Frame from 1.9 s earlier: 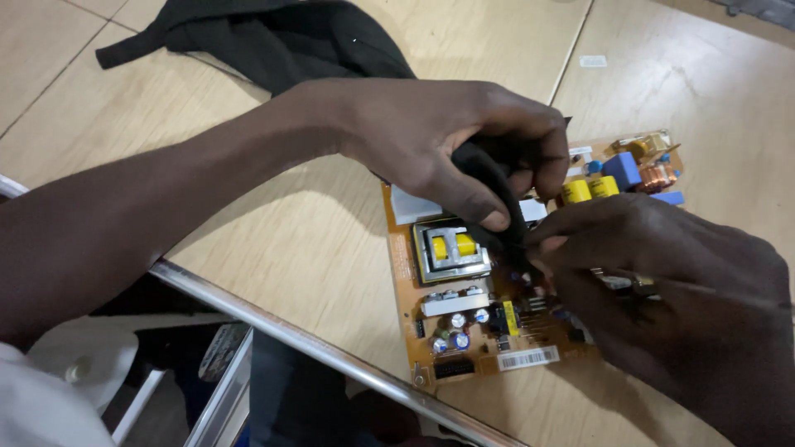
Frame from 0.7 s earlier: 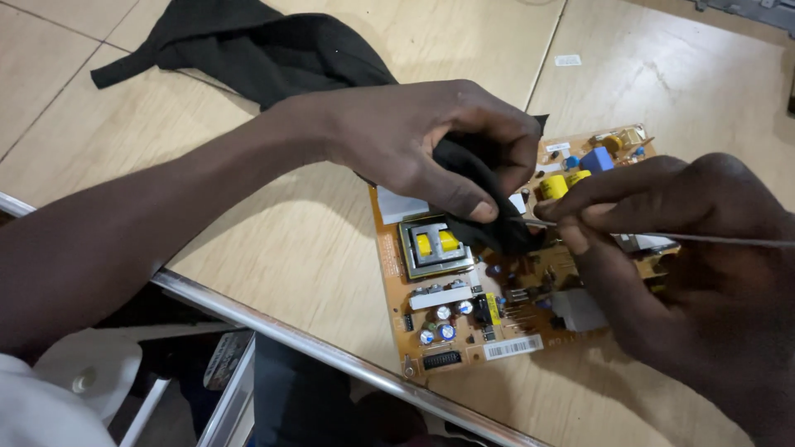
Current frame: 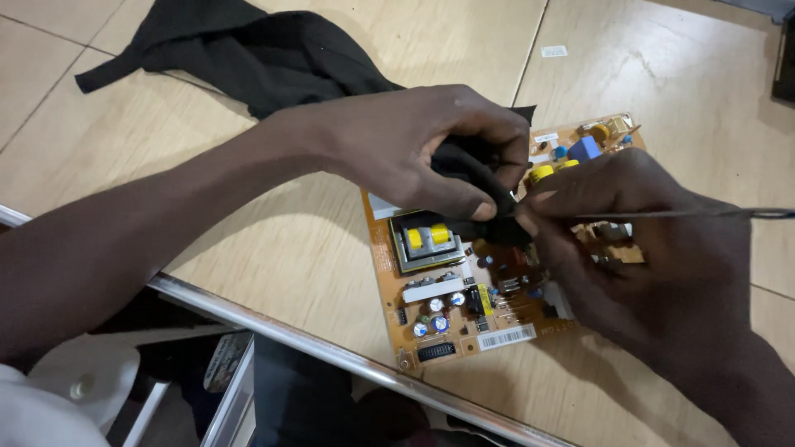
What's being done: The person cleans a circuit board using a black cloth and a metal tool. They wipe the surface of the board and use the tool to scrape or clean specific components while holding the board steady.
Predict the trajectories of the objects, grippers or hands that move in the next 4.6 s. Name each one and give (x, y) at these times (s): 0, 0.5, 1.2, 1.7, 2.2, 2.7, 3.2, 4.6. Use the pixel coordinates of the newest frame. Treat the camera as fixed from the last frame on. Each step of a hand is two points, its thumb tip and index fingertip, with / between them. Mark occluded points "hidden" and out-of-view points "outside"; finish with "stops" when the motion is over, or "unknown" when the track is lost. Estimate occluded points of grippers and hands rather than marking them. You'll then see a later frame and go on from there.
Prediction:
black cloth: (304, 68) (300, 65) (315, 67) (308, 55) (314, 54) (308, 67) stops
long metal needle tool: (658, 215) (649, 234) (674, 265) (721, 213) (765, 165) (642, 227) (632, 232) (646, 238)
left hand: (493, 213)/(494, 191) (490, 209)/(490, 192) (507, 205)/(497, 193) (514, 81)/(495, 89) (513, 93)/(495, 101) (487, 197)/(506, 154) (483, 191)/(503, 162) (483, 205)/(509, 160)
right hand: (537, 221)/(551, 208) (530, 215)/(531, 211) (547, 243)/(577, 285) unknown

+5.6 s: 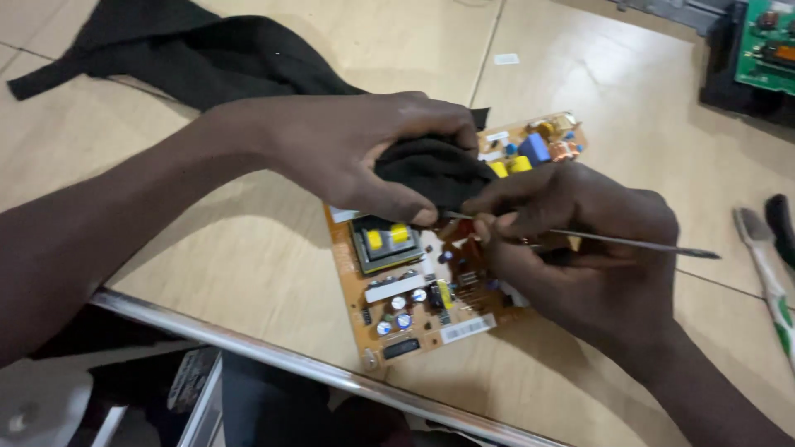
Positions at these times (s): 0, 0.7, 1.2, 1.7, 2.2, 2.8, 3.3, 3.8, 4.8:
black cloth: (255, 68) (271, 60) (261, 63) (250, 63) (251, 60) (258, 64) (250, 74) stops
long metal needle tool: (581, 235) (584, 228) (587, 231) (596, 230) (637, 223) (621, 235) (609, 230) (609, 226) (615, 213)
left hand: (434, 217)/(470, 162) (436, 220)/(464, 165) (437, 221)/(469, 161) (438, 218)/(461, 176) (452, 180)/(462, 158) (462, 182)/(468, 152) (452, 198)/(471, 168) (436, 220)/(477, 173) (449, 225)/(470, 175)
right hand: (478, 226)/(512, 240) (482, 218)/(516, 231) (487, 223)/(518, 235) (481, 221)/(518, 233) (544, 189)/(599, 213) (514, 213)/(563, 232) (502, 208)/(535, 216) (501, 215)/(542, 229) (503, 197)/(540, 210)

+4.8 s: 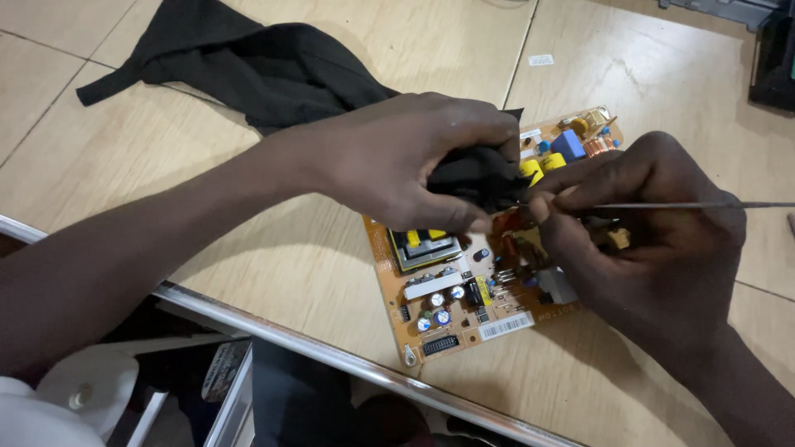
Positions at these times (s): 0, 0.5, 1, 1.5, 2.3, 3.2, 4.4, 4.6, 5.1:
black cloth: (296, 81) (293, 80) (296, 79) (297, 80) (299, 80) (298, 66) (249, 77) (251, 74) (250, 69)
long metal needle tool: (652, 206) (647, 204) (649, 198) (645, 201) (646, 204) (662, 197) (585, 276) (534, 291) (543, 289)
left hand: (484, 220)/(503, 172) (481, 187)/(481, 173) (483, 204)/(483, 177) (485, 201)/(490, 179) (487, 199)/(483, 181) (480, 201)/(475, 185) (449, 210)/(451, 188) stops
right hand: (537, 192)/(575, 205) (539, 189)/(575, 203) (540, 185)/(569, 207) (535, 191)/(574, 208) (528, 206)/(561, 212) (566, 167)/(598, 202) (484, 225)/(484, 241) (461, 235)/(465, 254) (465, 232)/(465, 243)

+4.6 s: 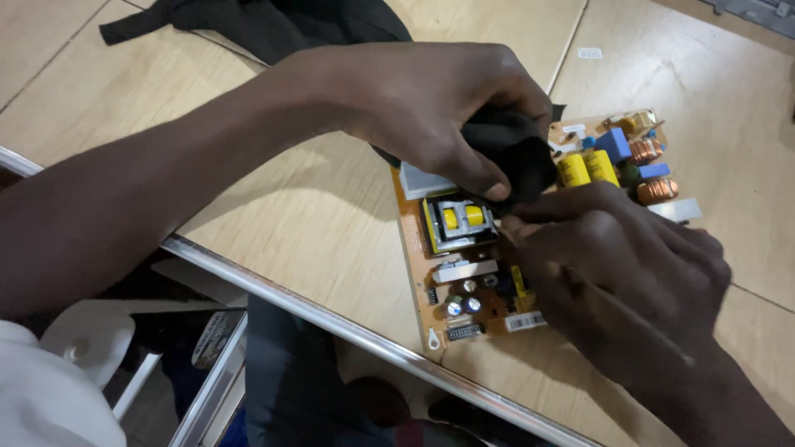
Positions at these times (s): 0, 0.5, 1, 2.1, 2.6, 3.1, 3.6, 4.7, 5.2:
black cloth: (316, 27) (315, 23) (315, 27) (323, 2) (390, 107) (390, 111) (370, 79) (311, 33) (311, 33)
long metal needle tool: (596, 292) (606, 291) hidden outside outside outside outside outside outside
orange-brown circuit board: (537, 226) (537, 226) (537, 226) (537, 226) (537, 226) (537, 226) (537, 226) (589, 258) (611, 293)
left hand: (503, 198)/(510, 175) (507, 195)/(509, 172) (500, 194)/(502, 170) (529, 161)/(540, 142) (532, 121)/(551, 92) (537, 122)/(529, 87) (523, 30)/(553, 7) (532, 353)/(492, 208) (477, 266)/(464, 138)
right hand: (520, 226)/(521, 247) (523, 224)/(523, 235) (523, 225)/(530, 231) (595, 193)/(586, 193) (756, 127)/(768, 146) (756, 110)/(758, 145) outside outside/(729, 207) outside

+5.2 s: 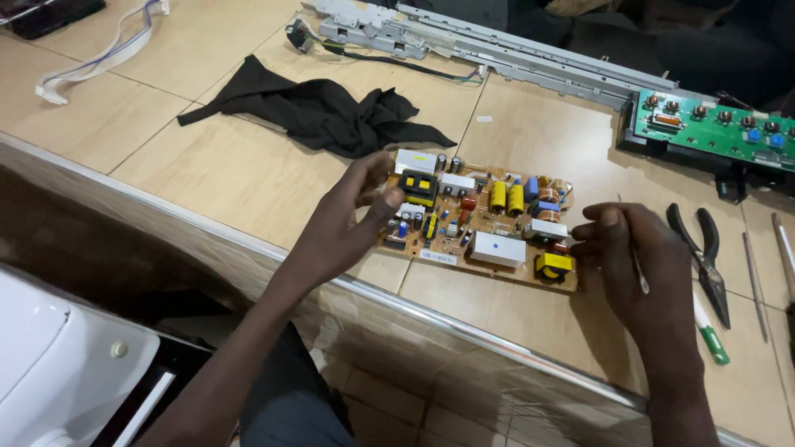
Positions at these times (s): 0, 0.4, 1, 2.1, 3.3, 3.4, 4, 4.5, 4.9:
black cloth: (313, 112) (313, 112) (313, 112) (313, 112) (329, 165) (337, 165) (355, 169) (368, 172) (378, 177)
long metal needle tool: (632, 248) (617, 249) (602, 185) (628, 188) (675, 250) (680, 257) (554, 348) (564, 349) (554, 323)
orange-brown circuit board: (478, 220) (472, 219) (507, 242) (514, 190) stops
left hand: (396, 194)/(392, 151) (393, 198)/(389, 161) (430, 369)/(444, 315) (392, 179)/(382, 140) (471, 245)/(468, 220) (488, 241)/(492, 235) (522, 243)/(515, 234) (517, 242)/(508, 235) (525, 258)/(529, 240)
right hand: (609, 213)/(585, 221) (592, 214)/(566, 219) (566, 140)/(556, 155) (602, 154)/(593, 148) (611, 178)/(593, 164) (654, 193)/(626, 173) (523, 310)/(534, 311) (538, 303)/(545, 309) (533, 289)/(538, 291)

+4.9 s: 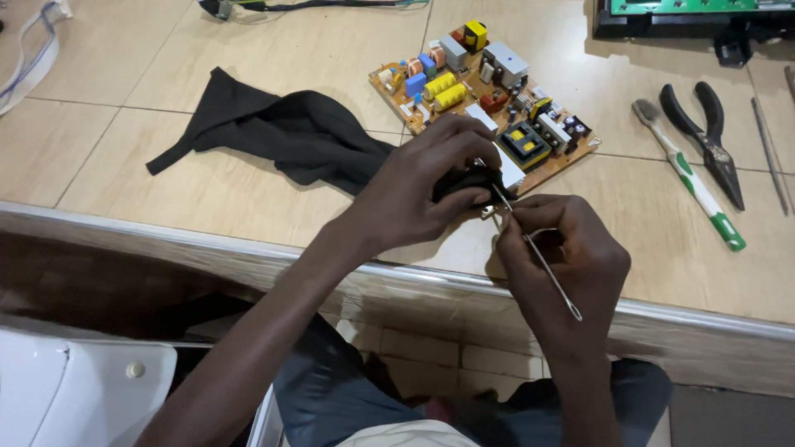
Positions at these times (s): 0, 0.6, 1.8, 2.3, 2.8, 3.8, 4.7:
long metal needle tool: (537, 251) (549, 245) (530, 253) (559, 253) (545, 239) (551, 244) (542, 236)
left hand: (491, 188)/(492, 167) (474, 189)/(490, 156) (472, 184)/(479, 165) (473, 176)/(467, 163) (477, 167)/(477, 149) (473, 177)/(473, 168) (472, 182)/(474, 144)
right hand: (509, 220)/(514, 220) (519, 209)/(518, 207) (502, 219)/(504, 218) (523, 205)/(525, 217) (513, 200)/(515, 207) (519, 206)/(516, 208) (511, 199)/(515, 205)

